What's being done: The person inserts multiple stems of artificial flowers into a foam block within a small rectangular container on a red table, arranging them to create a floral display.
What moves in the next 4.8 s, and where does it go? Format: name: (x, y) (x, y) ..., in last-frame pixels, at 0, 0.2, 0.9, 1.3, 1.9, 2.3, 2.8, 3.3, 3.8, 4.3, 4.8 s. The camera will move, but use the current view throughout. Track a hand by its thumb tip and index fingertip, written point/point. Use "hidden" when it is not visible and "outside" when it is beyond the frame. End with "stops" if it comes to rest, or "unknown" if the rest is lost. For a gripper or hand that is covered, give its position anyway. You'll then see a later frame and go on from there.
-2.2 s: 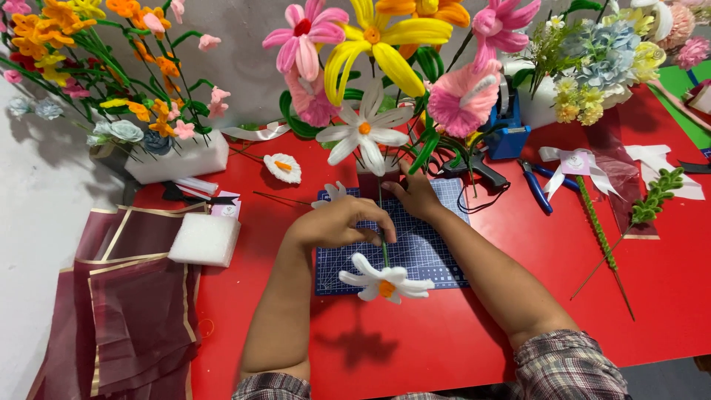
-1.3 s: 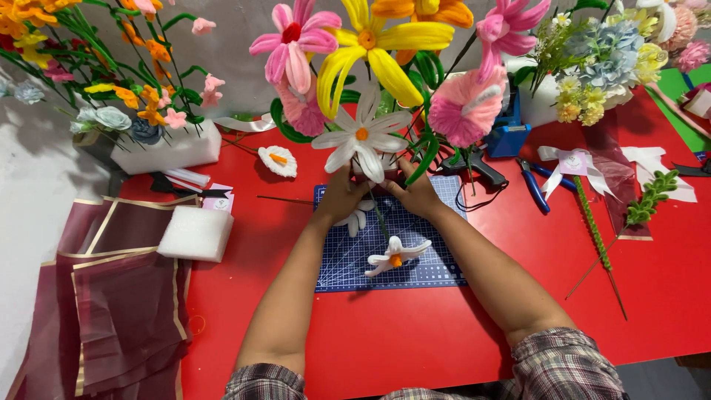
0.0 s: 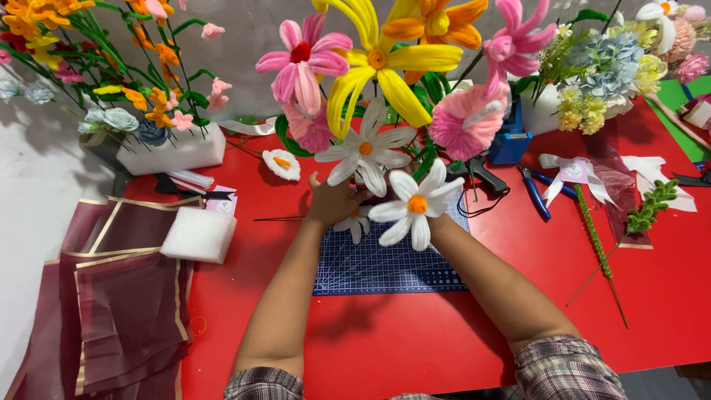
white pipe-cleaner daisy with orange center: (417, 204) (423, 186) (442, 153) (434, 153) (421, 151) (418, 144) (424, 140) (442, 131) (423, 138) (408, 150) (416, 136)
left hand: (373, 190)/(357, 172) (373, 192)/(360, 173) (369, 163)/(373, 165) (371, 166)/(376, 169) (370, 169)/(378, 172) (369, 170)/(378, 173) (372, 171)/(376, 163) stops
right hand: (387, 178)/(384, 179) (388, 181)/(386, 180) (394, 178)/(395, 172) (392, 180)/(394, 171) (395, 183)/(400, 169) (394, 182)/(401, 166) (395, 181)/(403, 162) (392, 169)/(403, 148) (386, 173)/(398, 153) (388, 172)/(401, 155) (392, 172)/(404, 157)

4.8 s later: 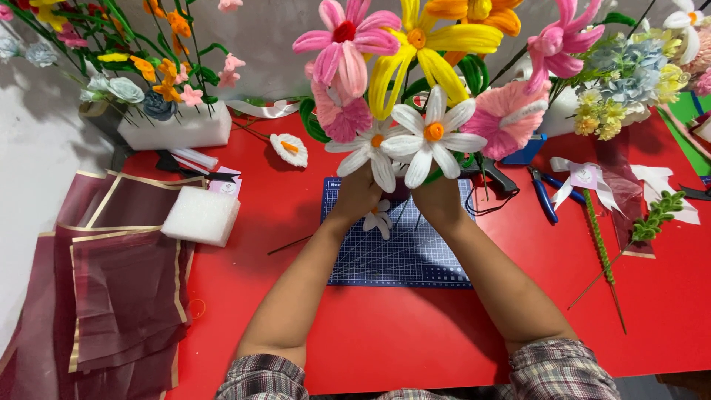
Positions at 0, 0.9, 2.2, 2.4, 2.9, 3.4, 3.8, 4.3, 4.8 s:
white pipe-cleaner daisy with orange center: (433, 131) (437, 136) (411, 102) (402, 95) (408, 104) stops
white pipe-cleaner daisy with orange center: (378, 217) (378, 217) (378, 217) (378, 217) (377, 212) (381, 202) (418, 175) (425, 176) (414, 178)
maroon box holding a flower arrangement: (396, 189) (396, 189) (380, 170) stops
left hand: (385, 162)/(391, 158) (398, 167)/(398, 155) (376, 170)/(361, 146) (370, 170)/(359, 147) (371, 171)/(360, 149) (374, 169)/(365, 151) (379, 172)/(360, 145) stops
right hand: (405, 166)/(418, 151) (401, 161)/(415, 150) (409, 169)/(401, 160) (401, 180)/(392, 181) (369, 227)/(365, 191) (384, 209)/(370, 184) (433, 171)/(419, 149) (439, 193)/(454, 202) (435, 210)/(443, 214)

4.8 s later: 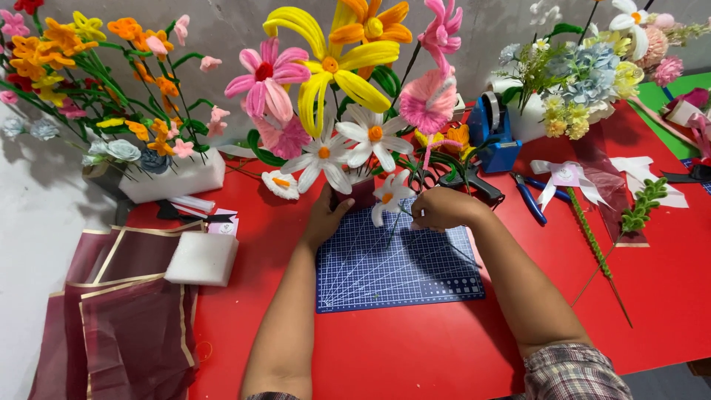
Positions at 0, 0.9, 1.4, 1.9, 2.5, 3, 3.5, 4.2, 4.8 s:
white pipe-cleaner daisy with orange center: (375, 133) (390, 139) (393, 137) (398, 141) (402, 141) (406, 141) stops
white pipe-cleaner daisy with orange center: (389, 198) (416, 195) (407, 179) (399, 187) (389, 172) (374, 166) stops
left hand: (358, 195)/(339, 173) (367, 199)/(355, 181) (369, 202)/(354, 180) (367, 203)/(353, 179) (368, 205)/(358, 184) stops
right hand: (415, 225)/(424, 228) (370, 200)/(368, 199) (369, 200)/(366, 200) (360, 196)/(356, 195) (359, 192)/(354, 191) (357, 187)/(351, 185) (362, 185)/(355, 183) (365, 185)/(356, 183) (368, 185)/(358, 182)

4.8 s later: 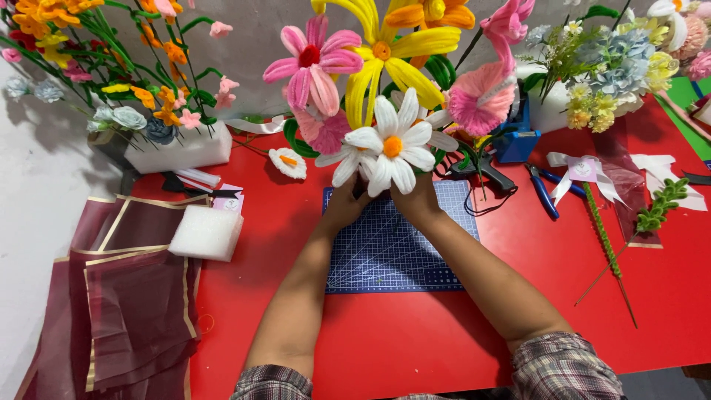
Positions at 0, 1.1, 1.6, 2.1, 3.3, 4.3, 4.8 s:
white pipe-cleaner daisy with orange center: (429, 124) (377, 98) (364, 69) (364, 73) (398, 117) (391, 107) (393, 102)
white pipe-cleaner daisy with orange center: (392, 147) (516, 74) (483, 103) (447, 117) hidden hidden (457, 109)
maroon box holding a flower arrangement: (362, 188) (357, 171) (355, 165) (357, 172) (364, 176) (368, 178) (371, 177)
left hand: (381, 190)/(373, 167) (358, 171)/(337, 150) (352, 168)/(336, 153) (357, 169)/(335, 151) (362, 178)/(346, 157) (369, 179)/(356, 159) (374, 179)/(358, 157)
right hand: (381, 172)/(371, 168) (432, 145)/(425, 146) (418, 163)/(412, 165) (400, 172)/(399, 180) (417, 163)/(414, 158) (413, 176)/(410, 168) (444, 172)/(451, 151)

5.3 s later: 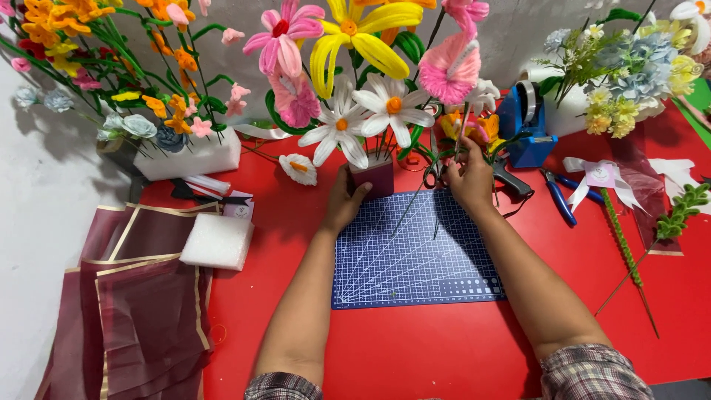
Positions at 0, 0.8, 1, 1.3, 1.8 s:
white pipe-cleaner daisy with orange center: (480, 97) (465, 109) stops
green pipe-cleaner leaf on wire stem: (420, 157) (420, 157) (431, 165) (440, 163) (442, 157)
right hand: (452, 164)/(462, 139) (419, 186)/(419, 174) (420, 188)/(428, 189) (431, 187)/(441, 188) (446, 177)/(453, 179)

